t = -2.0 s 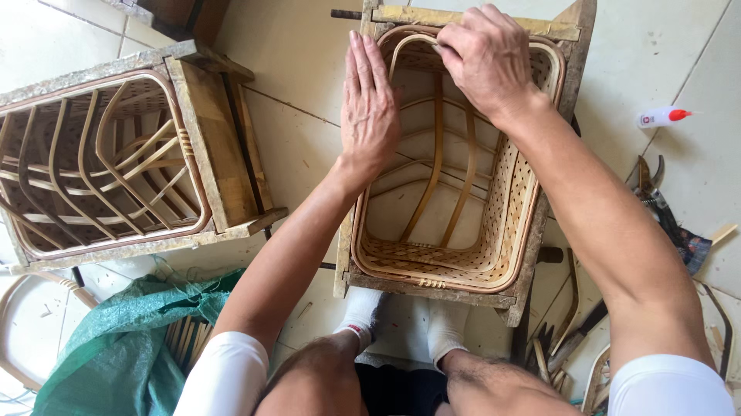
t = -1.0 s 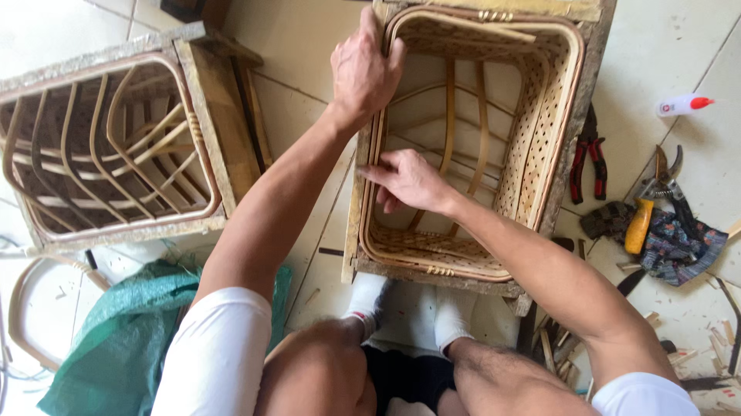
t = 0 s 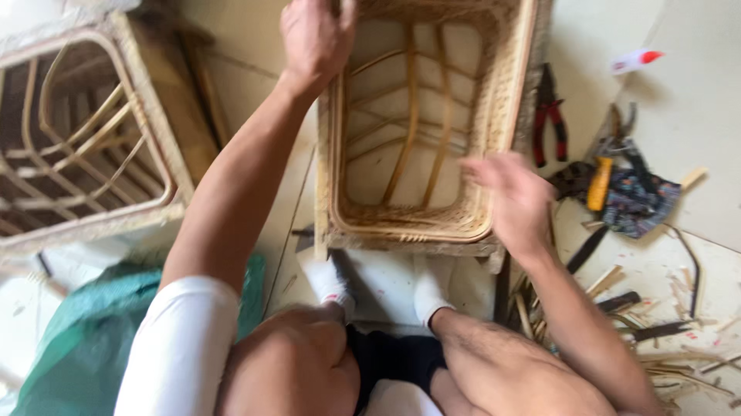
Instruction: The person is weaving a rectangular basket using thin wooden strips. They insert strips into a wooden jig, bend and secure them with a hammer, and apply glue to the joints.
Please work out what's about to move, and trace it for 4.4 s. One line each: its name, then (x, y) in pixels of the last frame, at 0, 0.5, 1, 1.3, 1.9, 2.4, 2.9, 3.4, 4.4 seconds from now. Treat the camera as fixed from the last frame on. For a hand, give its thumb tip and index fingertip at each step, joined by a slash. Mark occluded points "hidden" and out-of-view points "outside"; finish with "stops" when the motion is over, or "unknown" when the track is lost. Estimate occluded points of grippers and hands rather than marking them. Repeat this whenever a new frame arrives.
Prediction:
hammer: (502, 289) (521, 261) (458, 287) (471, 290) (528, 299) (535, 273) (565, 267) (577, 263) (509, 282)
bent bamboo rim strip: (338, 127) (335, 124) (330, 126) (335, 126) (330, 134) (331, 126) (335, 129) (334, 125) (316, 127)
left hand: outside outside/(329, 4) (328, 2)/(316, 1) (338, 6)/(321, 2) (337, 14)/(326, 25) (327, 8)/(314, 14) (332, 15)/(320, 24) (330, 18)/outside (318, 33)/outside
right hand: (489, 171)/(473, 168) (509, 239)/(518, 230) (441, 278)/(431, 262) (457, 287)/(454, 263) (510, 294)/(512, 286) (525, 266)/(539, 263) (528, 259)/(531, 222) (569, 254)/(568, 249) (445, 2)/outside

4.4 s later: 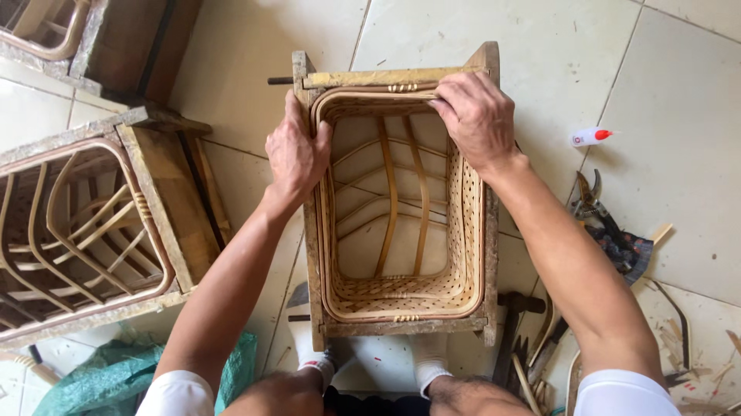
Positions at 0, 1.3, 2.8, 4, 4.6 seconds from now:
yellow-handled pruning shears: (593, 210) (593, 210) (425, 160) (549, 217) (565, 233)
bent bamboo rim strip: (321, 206) (332, 216) (336, 204) (337, 205) (331, 209)
left hand: (321, 126)/(287, 89) (371, 104)/(394, 90) (397, 91)/(405, 77) (390, 91)/(411, 77) (409, 103)/(406, 88)
right hand: (431, 100)/(438, 95) (559, 232)/(623, 211) (408, 178)/(412, 175) (522, 203)/(530, 186) (556, 191)/(550, 187)

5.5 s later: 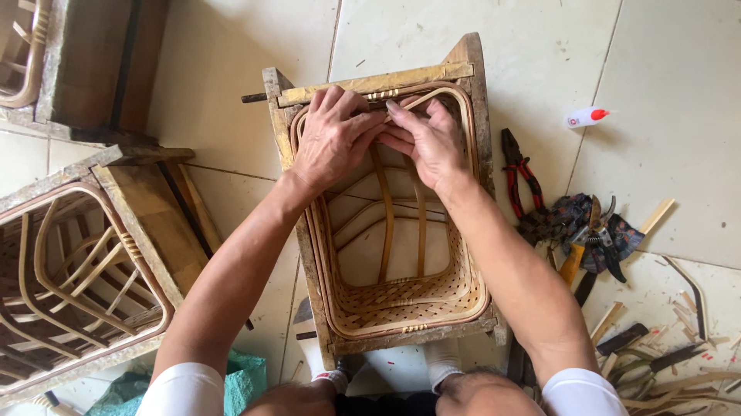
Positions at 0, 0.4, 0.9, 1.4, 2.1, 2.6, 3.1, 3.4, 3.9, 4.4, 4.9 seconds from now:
wooden jig with woven basket: (391, 208) (391, 208) (391, 208) (391, 208) (391, 208) (377, 203) (373, 209) (363, 198) stops
hammer: (514, 361) (514, 361) (514, 361) (514, 361) (514, 361) (514, 361) (514, 361) (557, 365) (524, 408) outside (397, 354)
bent bamboo rim strip: (317, 225) (318, 226) (315, 229) (310, 228) (302, 233) (310, 231) (309, 229) (304, 217) stops
left hand: (379, 129)/(382, 118) (384, 134)/(385, 122) (386, 128)/(378, 123) (378, 125)/(374, 122) (363, 115)/(357, 112) (372, 121)/(367, 118) (361, 122)/(356, 115) (354, 116)/(344, 115) (359, 121)/(350, 121) (360, 120)/(355, 118) (348, 112)/(344, 114)
right hand: (395, 109)/(406, 104) (399, 111)/(407, 110) (448, 125)/(463, 112) (478, 303)/(475, 305) (427, 332)/(429, 313) (342, 340)/(342, 330) (509, 309)/(526, 307) (536, 312)/(546, 306) (568, 344)/(567, 316) (499, 309)/(495, 272) (387, 317)/(383, 294)

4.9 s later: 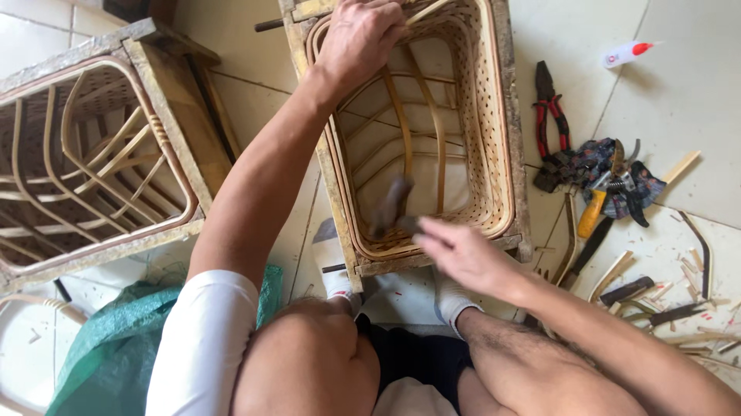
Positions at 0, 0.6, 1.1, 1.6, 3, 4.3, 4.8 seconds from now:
wooden jig with woven basket: (408, 125) (409, 126) (401, 133) (404, 134) (412, 150) (426, 152) (425, 156)
hammer: (457, 245) (532, 257) (575, 281) (573, 243) (530, 278) stops
bent bamboo rim strip: (339, 144) (340, 145) (333, 154) (334, 150) (341, 174) (350, 175) (352, 178)
left hand: (397, 27)/(393, 29) (405, 24)/(399, 22) (404, 32)/(391, 31) (403, 33)/(396, 35) (386, 56)/(386, 54) (404, 48)/(400, 44) (404, 59)/(406, 19)
right hand: (419, 245)/(413, 226) (505, 255)/(497, 230) (546, 277)/(543, 262) (553, 242)/(550, 223) (448, 54)/(448, 31) (349, 134)/(340, 125) (504, 112)/(479, 97)

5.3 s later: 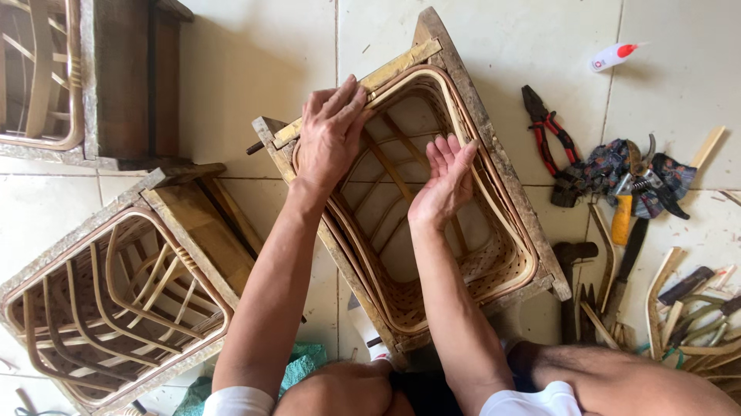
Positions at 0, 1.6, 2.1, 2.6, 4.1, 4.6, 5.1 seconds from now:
wooden jig with woven basket: (413, 199) hidden hidden (398, 173) (404, 184) (381, 186) (363, 187)
thin curved bamboo strip: hidden hidden hidden hidden (439, 144) (409, 140) (388, 137)
right hand: (474, 152)/(455, 139) (614, 341)/(618, 335) (740, 332)/(738, 312) (716, 307)/(739, 283) (404, 122)/(401, 117) (724, 341)/(726, 335) outside

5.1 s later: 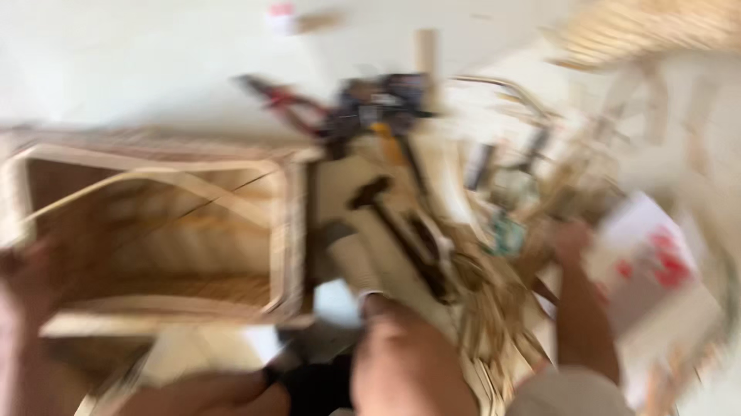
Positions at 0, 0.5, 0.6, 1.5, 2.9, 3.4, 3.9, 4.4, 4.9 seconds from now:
wooden jig with woven basket: (156, 231) (163, 221) (176, 218) (223, 179) (218, 201) (202, 179) (150, 221) (151, 221) (155, 215)
hammer: (399, 237) (399, 237) (388, 220) (58, 296) outside (11, 358) (205, 291) (303, 218) (345, 178)
bent bamboo rim strip: hidden (177, 292) (186, 287) (217, 259) (207, 281) (197, 262) (134, 308) (185, 291) (202, 283)
thin curved bamboo strip: (150, 173) (140, 165) (149, 161) (192, 124) (153, 183) (172, 122) (121, 171) (124, 164) (123, 159)
left hand: (19, 236)/(15, 248) (43, 258)/(29, 286) (60, 253)/(33, 275) (105, 244)/(80, 260) (93, 227)/(69, 236) (68, 214)/(79, 225) (83, 288)/(27, 270) (197, 324)/(169, 281) (218, 312)/(201, 286)
right hand: (557, 196)/(565, 202) (397, 181)/(399, 172) (382, 207)/(394, 193) (111, 202)/(116, 237) outside/(18, 170) (60, 340)/(24, 316) (235, 284)/(217, 278) (311, 183)/(315, 183) (355, 157)/(359, 155)

